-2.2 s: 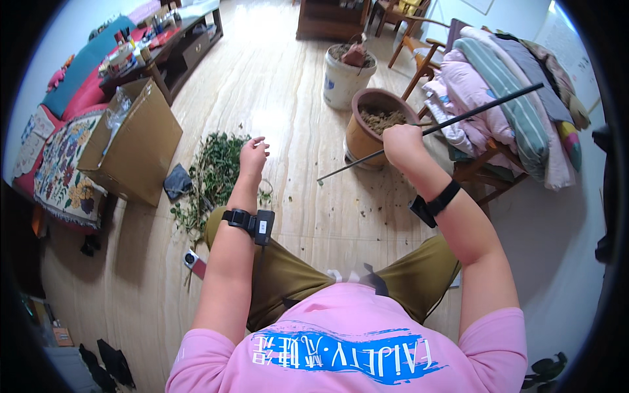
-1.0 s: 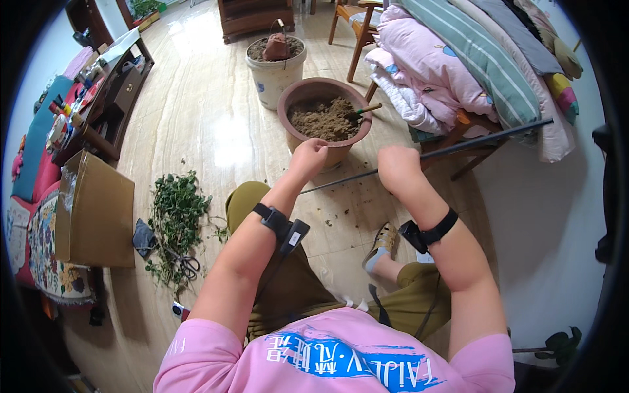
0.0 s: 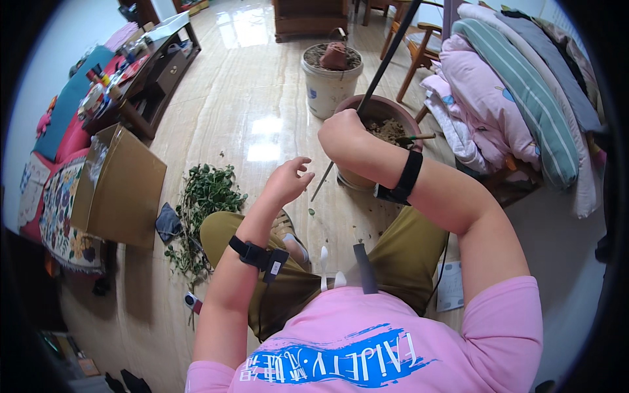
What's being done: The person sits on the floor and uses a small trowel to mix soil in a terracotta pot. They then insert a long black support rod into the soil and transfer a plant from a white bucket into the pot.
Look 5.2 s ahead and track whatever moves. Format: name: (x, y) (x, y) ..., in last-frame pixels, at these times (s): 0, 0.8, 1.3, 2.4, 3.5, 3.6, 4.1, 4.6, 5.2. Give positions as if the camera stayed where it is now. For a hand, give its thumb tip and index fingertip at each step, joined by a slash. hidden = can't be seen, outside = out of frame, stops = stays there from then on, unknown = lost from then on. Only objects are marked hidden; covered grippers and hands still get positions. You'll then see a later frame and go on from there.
long black support rod: (358, 110) (316, 121) (321, 149) (337, 231) stops
white bucket of soil: (331, 77) (331, 77) (331, 77) (331, 77) (326, 76) (327, 76) (320, 80) (309, 96) (288, 116)
small reddish plastic nursery pot: (334, 56) (334, 56) (334, 56) (334, 56) (336, 56) (339, 55) (335, 56) (325, 73) (300, 106)
left hand: (312, 174)/(309, 162) (269, 150)/(266, 143) (281, 127)/(277, 116) (280, 147)/(271, 144) (276, 141)/(267, 139) (276, 139)/(267, 137) (272, 143)/(263, 142) (261, 143)/(252, 144) (259, 146)/(257, 145)
right hand: (340, 145)/(339, 144) (291, 147)/(293, 147) (302, 141)/(300, 140) (314, 91)/(316, 89) (328, 81)/(329, 73) (331, 80)/(331, 72) (330, 82)/(328, 74) (317, 99)/(316, 92) (290, 132)/(294, 131)

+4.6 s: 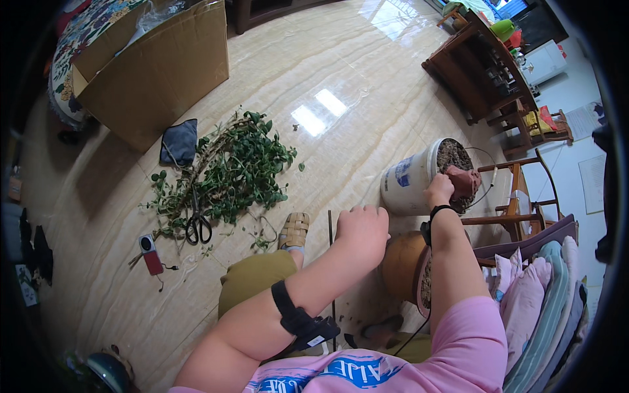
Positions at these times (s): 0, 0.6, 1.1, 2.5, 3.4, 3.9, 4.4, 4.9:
white bucket of soil: (429, 179) (407, 194) (403, 199) stops
small reddish plastic nursery pot: (463, 183) (427, 201) (438, 219) (447, 256) (409, 183) (236, 231) (232, 253) hidden
large terracotta pot: (415, 273) (415, 273) (415, 273) (415, 273) (415, 273) (415, 273) (415, 273) (434, 270)
left hand: (383, 236)/(373, 223) (384, 245)/(379, 235) (376, 248)/(374, 232) (417, 228)/(422, 231) (328, 158)/(333, 141) (219, 227)/(219, 221) (231, 153)/(222, 143) (412, 273)/(400, 256)
right hand: (431, 189)/(437, 183) (391, 204)/(393, 205) (396, 221)/(409, 216) (440, 262)/(445, 247) (500, 317)/(498, 304) (522, 327)/(518, 320) (457, 293)/(458, 288) (424, 295)/(425, 297)

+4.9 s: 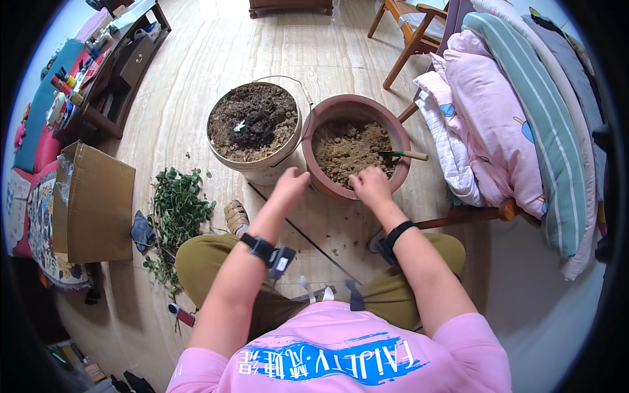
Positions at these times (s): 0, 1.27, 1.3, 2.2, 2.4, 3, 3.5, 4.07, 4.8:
large terracotta pot: (355, 148) (326, 195) (327, 195) (325, 201) stops
green trowel with wooden handle: (401, 154) (401, 154) (401, 154) (372, 204) (373, 202) (336, 181) (359, 193) (284, 122) (294, 136)
left hand: (309, 173)/(296, 168) (278, 207)/(271, 209) (276, 207)/(269, 207) (262, 179)/(255, 174) (276, 180)/(269, 178) (274, 193)/(270, 191) (274, 191)/(271, 185) (255, 172)/(247, 170) (255, 175)/(245, 172)
right hand: (352, 178)/(362, 178) (322, 251)/(320, 245) (322, 254)/(320, 247) (377, 205)/(378, 203) (380, 205)/(380, 205) (339, 187)/(339, 181) (372, 199)/(365, 190) (298, 125)/(291, 118) (292, 137)/(292, 141)

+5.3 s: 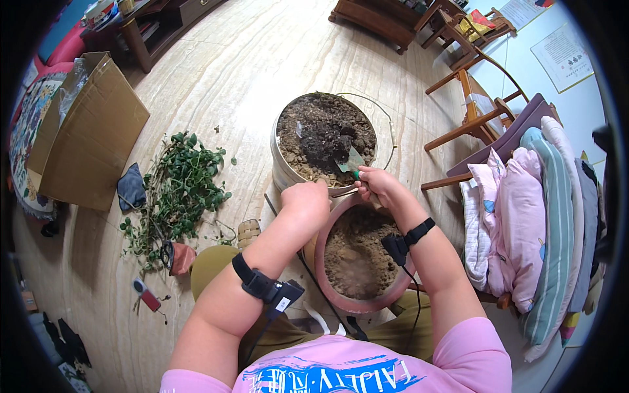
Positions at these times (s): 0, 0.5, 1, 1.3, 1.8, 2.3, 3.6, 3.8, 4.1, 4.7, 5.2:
green trowel with wooden handle: (357, 174) (364, 186) (404, 244) (397, 230) (368, 233) (381, 217) (397, 247) (443, 266) (457, 275) (391, 238) (376, 259)
left hand: (327, 203)/(315, 194) (328, 201)/(316, 193) (329, 223)/(319, 214) (328, 231)/(324, 221) (319, 231)/(319, 222) (321, 226)/(320, 213) (328, 205)/(323, 201) (324, 204)/(319, 200) (324, 202)/(319, 199) (328, 209)/(323, 205) (326, 207)/(321, 203)
right hand: (360, 174)/(357, 167) (368, 189)/(364, 180) (411, 245)/(402, 236) (404, 238)/(398, 228) (375, 238)/(374, 235) (389, 221)/(387, 220) (407, 253)/(402, 249) (452, 273)/(448, 264) (463, 281)/(460, 272) (393, 245)/(391, 240) (382, 267)/(378, 263)

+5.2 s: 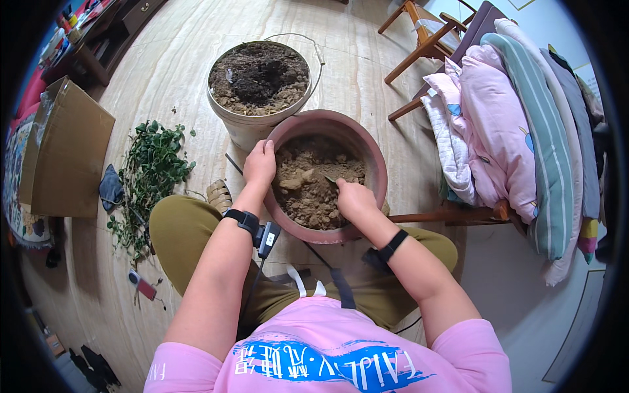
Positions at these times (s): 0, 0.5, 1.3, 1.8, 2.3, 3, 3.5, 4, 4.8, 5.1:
green trowel with wooden handle: (336, 184) (351, 155) (336, 186) (342, 152) (338, 182) (331, 167) (359, 156) (340, 182) (349, 155) (337, 178)
left hand: (270, 141)/(268, 141) (270, 142)/(269, 142) (269, 142)/(267, 146) (271, 150)/(271, 155) stops
right hand: (345, 192)/(342, 189) (360, 161)/(359, 161) (348, 196)/(344, 194) (349, 160)/(346, 156) (354, 188)/(350, 187) (340, 172)/(340, 171) (372, 164)/(370, 162) (348, 181)/(350, 181) (355, 160)/(355, 162) (345, 183)/(345, 183)

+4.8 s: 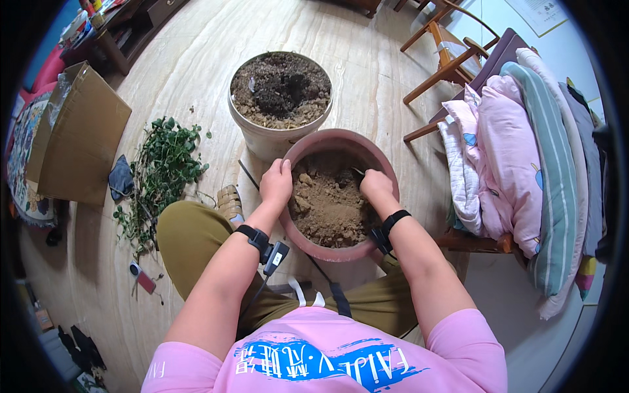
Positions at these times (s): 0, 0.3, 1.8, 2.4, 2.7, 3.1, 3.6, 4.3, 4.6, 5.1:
green trowel with wooden handle: (362, 174) (348, 195) (370, 186) (351, 193) (367, 187) (355, 187) (336, 197) (367, 186) (354, 185) (335, 194)
right hand: (368, 180)/(368, 181) (356, 201)/(356, 201) (375, 192)/(375, 192) (351, 198)/(359, 203) (373, 193)/(376, 193) (357, 197)/(359, 200) (340, 206)/(343, 205) (370, 193)/(371, 195) (356, 198)/(357, 203) (337, 204)/(341, 205)

